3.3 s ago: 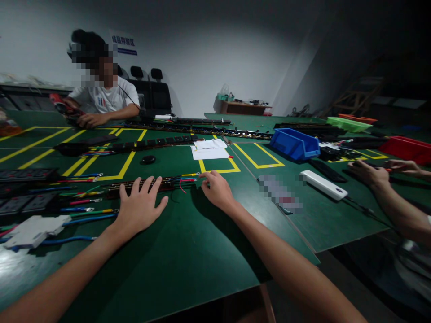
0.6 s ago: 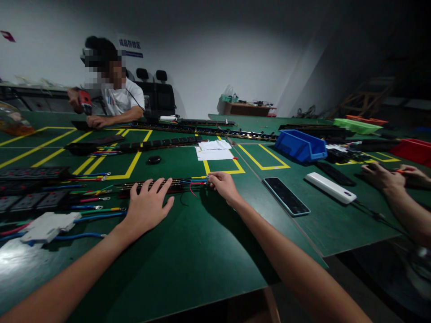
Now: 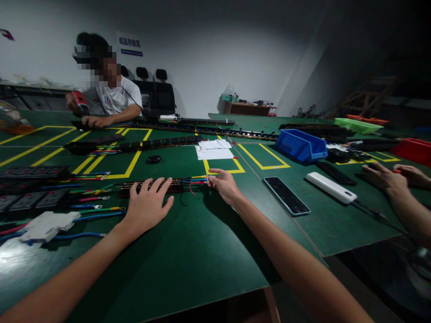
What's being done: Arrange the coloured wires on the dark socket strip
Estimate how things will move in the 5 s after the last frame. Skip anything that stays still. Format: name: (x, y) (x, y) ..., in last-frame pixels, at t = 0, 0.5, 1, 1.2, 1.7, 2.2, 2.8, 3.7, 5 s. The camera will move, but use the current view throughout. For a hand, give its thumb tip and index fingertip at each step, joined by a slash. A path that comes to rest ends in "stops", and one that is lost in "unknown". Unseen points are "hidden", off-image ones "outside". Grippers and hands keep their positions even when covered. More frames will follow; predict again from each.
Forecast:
right hand: (206, 177)/(208, 171) (236, 172)/(242, 165) (221, 168)/(221, 169) (211, 175)/(210, 183) (207, 176)/(206, 183) (207, 176)/(205, 183) (206, 174)/(206, 183) (206, 176)/(202, 172) (207, 174)/(204, 182)

